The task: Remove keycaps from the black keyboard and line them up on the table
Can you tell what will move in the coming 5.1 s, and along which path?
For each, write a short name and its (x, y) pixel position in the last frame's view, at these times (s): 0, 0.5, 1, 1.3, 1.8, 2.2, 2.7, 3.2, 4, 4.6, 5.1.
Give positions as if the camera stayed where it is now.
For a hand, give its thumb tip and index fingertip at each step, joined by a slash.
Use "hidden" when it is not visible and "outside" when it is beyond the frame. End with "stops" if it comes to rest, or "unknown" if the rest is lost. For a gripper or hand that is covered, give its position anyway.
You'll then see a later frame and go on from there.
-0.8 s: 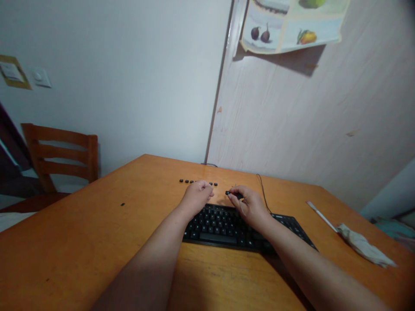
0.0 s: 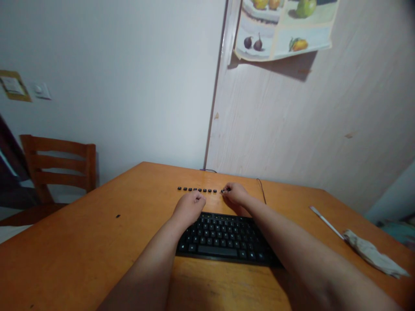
wire keycap puller with black handle: (228, 189) (226, 189) (225, 190) (226, 189) (255, 189) (283, 198) (272, 202) (264, 191) (249, 196) (245, 199) (242, 201)
left hand: (203, 200)/(203, 206) (204, 201)/(203, 207) (205, 201)/(202, 208) (204, 202)/(203, 208) (207, 204)/(205, 209) (225, 208)/(219, 211) (243, 265)/(237, 210) (242, 266)/(238, 213) (233, 249)/(229, 206) (235, 250)/(231, 208) (235, 249)/(232, 208)
right hand: (225, 193)/(225, 194) (222, 192)/(222, 192) (222, 193)/(221, 193) (222, 192)/(222, 192) (245, 187)/(244, 191) (269, 194)/(266, 197) (261, 201)/(260, 200) (254, 191)/(257, 195) (240, 195)/(243, 200) (237, 199)/(242, 205) (237, 201)/(239, 205)

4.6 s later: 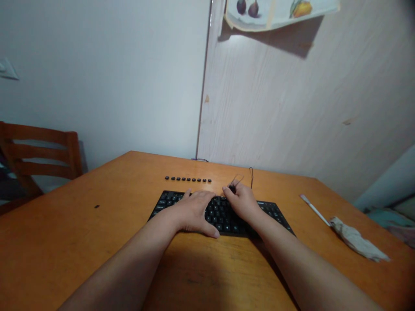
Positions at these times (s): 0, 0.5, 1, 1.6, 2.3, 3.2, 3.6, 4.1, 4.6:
wire keycap puller with black handle: (232, 188) (230, 190) (228, 190) (233, 189) (235, 187) (235, 187) (223, 196) (232, 189) (224, 179)
black keycap: hidden hidden hidden hidden (222, 196) (212, 193) (213, 193) (222, 187) (217, 182)
left hand: (217, 239)/(218, 197) (218, 238)/(219, 197) (218, 237)/(218, 197) (219, 238)/(218, 200) (219, 239)/(218, 200) (214, 196)/(213, 193) (212, 196)/(211, 192) (203, 195)/(206, 195) (201, 197)/(200, 201)
right hand: (225, 188)/(229, 194) (224, 190)/(227, 194) (223, 191)/(225, 194) (227, 191)/(229, 195) (229, 188)/(231, 192) (225, 185)/(221, 181) (215, 198)/(213, 192) (223, 190)/(223, 189) (219, 184)/(220, 183)

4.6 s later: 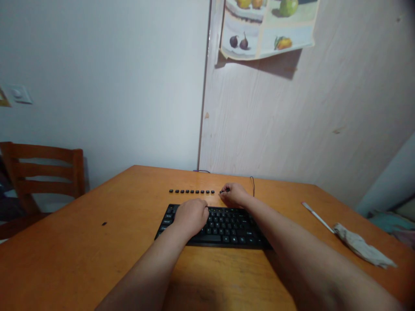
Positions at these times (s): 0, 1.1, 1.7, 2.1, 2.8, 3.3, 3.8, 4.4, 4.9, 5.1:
wire keycap puller with black handle: (227, 190) (223, 190) (251, 189) (252, 196) (244, 199) (239, 201) (244, 200) stops
right hand: (223, 195)/(223, 194) (219, 195)/(219, 194) (239, 189)/(236, 192) (240, 198)/(244, 199) (234, 199)/(238, 206) (231, 201)/(234, 207) (237, 199)/(240, 208) stops

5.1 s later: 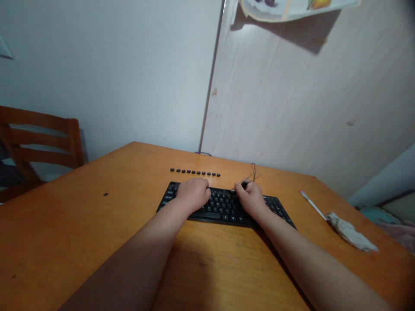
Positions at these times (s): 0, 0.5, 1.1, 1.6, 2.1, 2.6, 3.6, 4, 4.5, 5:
wire keycap puller with black handle: (244, 184) (248, 182) (243, 184) (233, 192) (243, 177) (232, 174) (231, 173) (253, 170) (255, 181) (248, 184)
black keycap: (233, 191) (229, 188) (224, 189) (222, 186) (233, 177) (225, 175) stops
left hand: (209, 189)/(206, 190) (219, 191)/(221, 186) (224, 191)/(224, 188) (222, 187)/(223, 186) (215, 184)/(215, 183) (218, 188)/(214, 192) (217, 191)/(213, 192) stops
right hand: (237, 183)/(239, 190) (236, 179)/(239, 189) (235, 182)/(229, 180) (225, 191)/(223, 188) (234, 179)/(234, 180) (227, 177)/(228, 177) (225, 175)/(225, 175) (243, 172)/(243, 176) (242, 182)/(247, 186) (238, 186)/(243, 189)

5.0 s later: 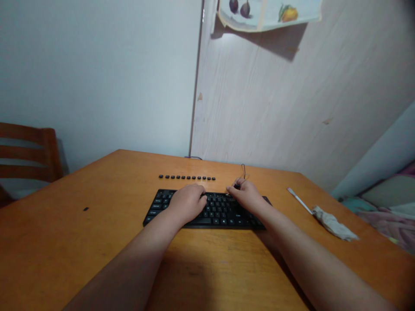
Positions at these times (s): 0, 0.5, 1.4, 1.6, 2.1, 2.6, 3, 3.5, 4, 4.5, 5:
wire keycap puller with black handle: (237, 186) (235, 186) (243, 183) (238, 185) (234, 187) (229, 191) (232, 177) (224, 177) (223, 178) (238, 171) (247, 181)
black keycap: (228, 194) (228, 194) (225, 190) (217, 192) (214, 191) (217, 187) (224, 179) (218, 179) stops
left hand: (206, 197)/(204, 198) (206, 198)/(204, 198) (210, 196)/(210, 193) (216, 195)/(216, 190) (216, 194)/(215, 193) (215, 191)/(216, 189) (202, 187)/(202, 188) (203, 191)/(201, 194) stops
right hand: (228, 188)/(233, 191) (229, 189)/(231, 192) (232, 182)/(236, 189) (225, 183)/(230, 191) (224, 188)/(220, 182) (222, 191)/(220, 188) (227, 181)/(227, 181) (220, 180)/(220, 180) (219, 181)/(219, 180) (229, 172)/(229, 176) (236, 180)/(241, 189)

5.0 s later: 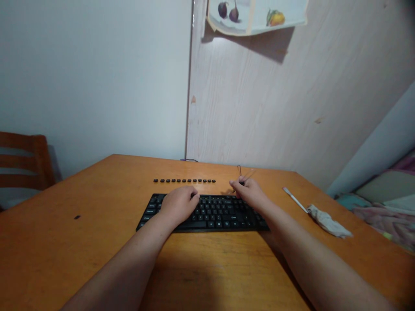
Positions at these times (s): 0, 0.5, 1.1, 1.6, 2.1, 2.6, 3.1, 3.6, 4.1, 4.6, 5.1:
wire keycap puller with black handle: (242, 182) (237, 186) (234, 187) (236, 187) (238, 182) (230, 187) (219, 198) (230, 178) (225, 179) (224, 179) (226, 174)
black keycap: hidden (228, 197) (228, 197) (228, 197) (219, 193) (210, 196) (208, 195) (222, 180) (219, 182) stops
left hand: (199, 196)/(197, 200) (199, 196)/(197, 199) (199, 197)/(197, 199) (200, 198)/(197, 201) (208, 197)/(208, 191) (211, 198)/(211, 195) (210, 197)/(209, 194) (192, 183)/(192, 183) (189, 181)/(189, 182) (190, 183)/(190, 183) (208, 190)/(211, 193)
right hand: (231, 182)/(236, 190) (228, 186)/(233, 194) (227, 189)/(231, 195) (230, 188)/(235, 195) (226, 180)/(230, 190) (220, 184)/(217, 188) (211, 200)/(209, 197) (225, 181)/(224, 181) (220, 182)/(219, 182) (220, 183)/(219, 182) (218, 172)/(219, 178)

